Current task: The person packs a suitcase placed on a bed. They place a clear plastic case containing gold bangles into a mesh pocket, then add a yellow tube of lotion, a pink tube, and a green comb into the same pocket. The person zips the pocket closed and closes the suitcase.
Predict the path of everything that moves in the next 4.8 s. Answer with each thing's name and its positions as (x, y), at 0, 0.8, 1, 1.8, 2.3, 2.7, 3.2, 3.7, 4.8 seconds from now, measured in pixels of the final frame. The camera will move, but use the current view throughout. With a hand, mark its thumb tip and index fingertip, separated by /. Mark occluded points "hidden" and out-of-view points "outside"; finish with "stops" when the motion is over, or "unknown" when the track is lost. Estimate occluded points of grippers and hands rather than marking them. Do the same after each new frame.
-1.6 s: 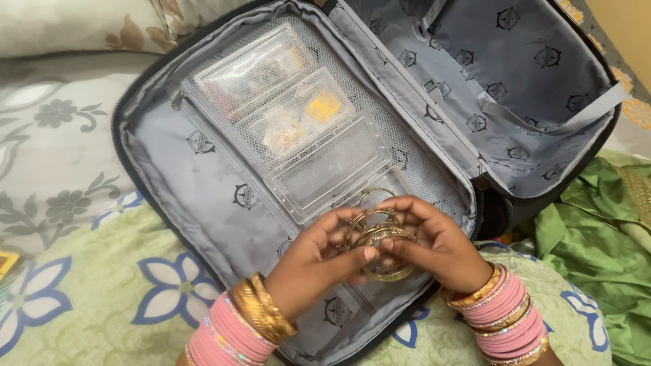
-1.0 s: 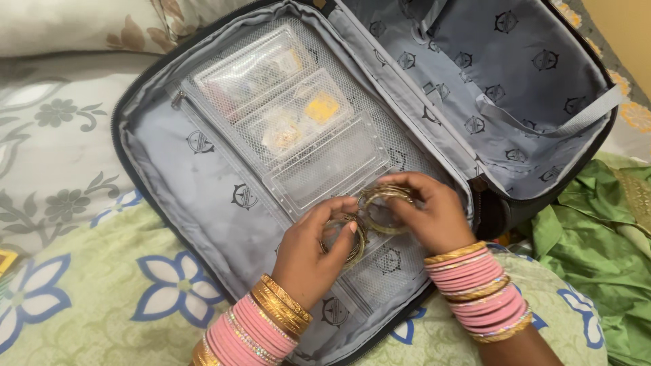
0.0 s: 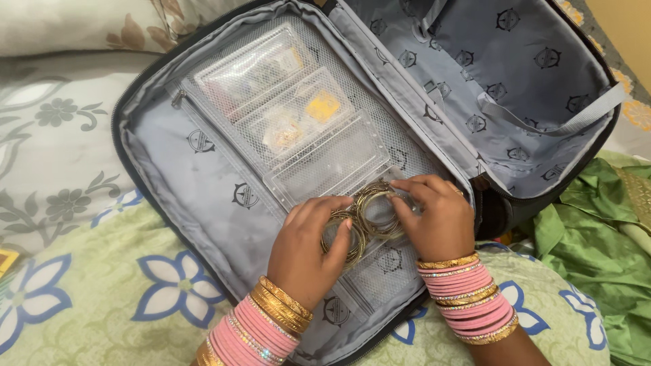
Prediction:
gold bangles: (363, 224) (358, 224) (355, 223) (338, 240) (335, 240) (335, 241) (336, 240) (344, 241) (358, 234)
clear plastic hinged case: (350, 208) (353, 209) (352, 208) (334, 224) (332, 225) (332, 226) (334, 226) (345, 224) (363, 217)
left hand: (348, 224)/(347, 201) (301, 197)/(305, 179) (304, 195)/(306, 178) (283, 189)/(286, 178) (284, 190)/(288, 177) (288, 191)/(291, 178) (308, 205)/(278, 160) (305, 247)/(276, 186) (312, 207)/(313, 202)
right hand: (393, 198)/(394, 181) (372, 228)/(376, 209) (345, 276)/(347, 248) (320, 289)/(320, 275) (337, 274)/(340, 264) (348, 269)/(350, 260) (356, 245)/(358, 235) (375, 218)/(400, 204) (411, 205)/(400, 184)

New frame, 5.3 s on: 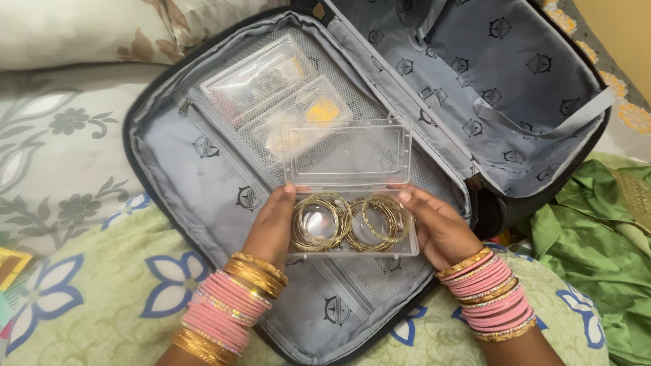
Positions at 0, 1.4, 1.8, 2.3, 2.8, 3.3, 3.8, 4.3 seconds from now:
gold bangles: (350, 223) (344, 222) (338, 214) (339, 219) (339, 224) stops
clear plastic hinged case: (351, 205) (347, 204) (337, 196) (342, 203) stops
left hand: (287, 188)/(307, 194) (313, 204)/(314, 190) (304, 198)/(305, 192) (311, 199)/(311, 195) (295, 192)/(310, 195) (300, 206)/(311, 194) (294, 199)/(307, 192) (296, 200)/(308, 194)
right hand: (403, 195)/(383, 189) (398, 201)/(406, 174) (385, 215)/(392, 206) (356, 242)/(363, 231) (373, 223)/(383, 188) (369, 220)/(373, 193) (332, 254)/(326, 240) (334, 253)/(330, 242)

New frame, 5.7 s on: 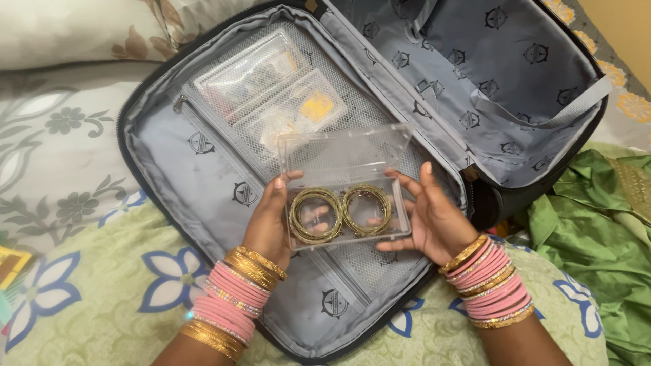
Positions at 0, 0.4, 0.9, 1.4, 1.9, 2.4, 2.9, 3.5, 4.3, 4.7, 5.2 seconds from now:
gold bangles: (341, 212) (340, 213) (341, 203) (343, 201) (351, 192) (351, 190) (357, 190) (353, 190) (339, 195) (341, 199) (341, 191)
clear plastic hinged case: (346, 201) (344, 215) (346, 205) (351, 203) (356, 197) (356, 194) (362, 195) (357, 195) (340, 188) (343, 196) (346, 190)
left hand: (278, 181)/(301, 175) (270, 170)/(299, 187) (311, 195)/(300, 164) (311, 196)/(315, 173) (309, 195)/(319, 172) (307, 195)/(318, 182) (316, 195)/(327, 188) (319, 210)/(319, 191) (297, 181)/(296, 168) (300, 186)/(302, 179) (290, 182)/(298, 168)
right hand: (429, 164)/(384, 173) (436, 163)/(382, 177) (391, 202)/(391, 167) (390, 207)/(397, 161) (398, 195)/(404, 163) (404, 198)/(403, 161) (408, 191)/(388, 181) (408, 203)/(388, 175) (380, 213)/(394, 179) (387, 215)/(390, 190) (392, 206)/(391, 184)

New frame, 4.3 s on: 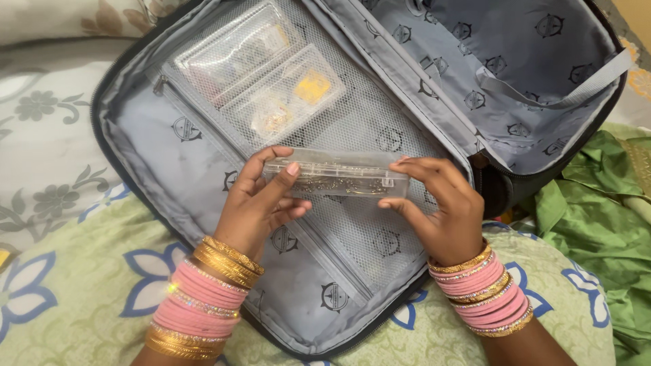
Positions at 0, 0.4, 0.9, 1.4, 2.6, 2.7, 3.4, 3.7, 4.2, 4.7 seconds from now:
gold bangles: (338, 183) (340, 187) (340, 179) (295, 157) (262, 180) (265, 178) (311, 153) stops
clear plastic hinged case: (339, 175) (342, 183) (345, 178) (300, 160) (266, 183) (270, 178) (313, 153) (321, 149) stops
left hand: (292, 168)/(291, 154) (295, 173)/(298, 165) (285, 168)/(294, 153) (247, 153)/(244, 141) (245, 227)/(187, 148) (251, 225)/(209, 143) (296, 216)/(242, 143) (308, 215)/(229, 142) (299, 204)/(244, 146) (263, 159)/(253, 136)
right hand: (381, 201)/(397, 165) (389, 203)/(393, 177) (394, 194)/(394, 171) (338, 222)/(368, 158) (327, 215)/(321, 193) (327, 216)/(321, 192) (322, 222)/(317, 199) (322, 223)/(316, 202) (315, 229)/(308, 215) (320, 204)/(361, 133)

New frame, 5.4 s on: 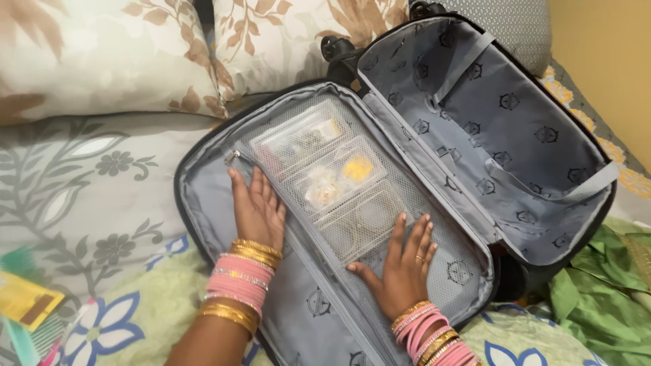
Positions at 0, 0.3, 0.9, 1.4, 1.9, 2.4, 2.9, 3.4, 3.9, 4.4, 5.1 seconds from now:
yellow lotion tube: (22, 300) (22, 300) (22, 300) (22, 300) (22, 300) (22, 300) (22, 300) (15, 271) outside (232, 266) (342, 263)
left hand: (227, 170)/(262, 164) (232, 170)/(265, 168) (340, 288)/(325, 198) (321, 278)/(304, 185) (307, 244)/(275, 172) (284, 244)/(247, 185) outside (56, 268)/outside outside (172, 265)/(238, 256) (341, 226)/(363, 221)
right hand: (349, 265)/(407, 210) (350, 263)/(404, 209) (353, 258)/(403, 210) (326, 311)/(345, 245) (341, 291)/(380, 233) (321, 295)/(364, 227) (67, 354)/(51, 276) (62, 331)/(82, 267) (73, 323)/(105, 265) (357, 230)/(326, 201) (360, 317)/(351, 272)

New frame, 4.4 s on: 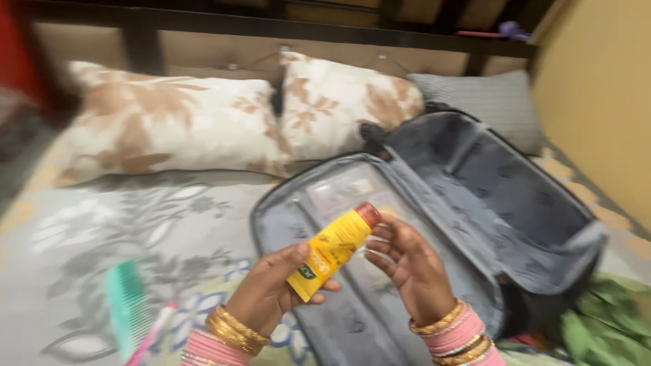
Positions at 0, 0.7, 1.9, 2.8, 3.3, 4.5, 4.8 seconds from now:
yellow lotion tube: (332, 251) (395, 271) (378, 273) (384, 303) (393, 309) (437, 285) (436, 283)
left hand: (300, 244)/(330, 250) (394, 239)/(406, 243) (353, 239)/(381, 247) (346, 286)/(356, 283) (384, 303)/(371, 298) (402, 316)/(385, 304) (403, 311)/(383, 303)
right hand: (409, 234)/(383, 220) (410, 319)/(398, 287) (412, 315)/(408, 298) (415, 316)/(413, 301) (416, 318)/(413, 303) (453, 298)/(455, 285) (450, 304)/(464, 275)

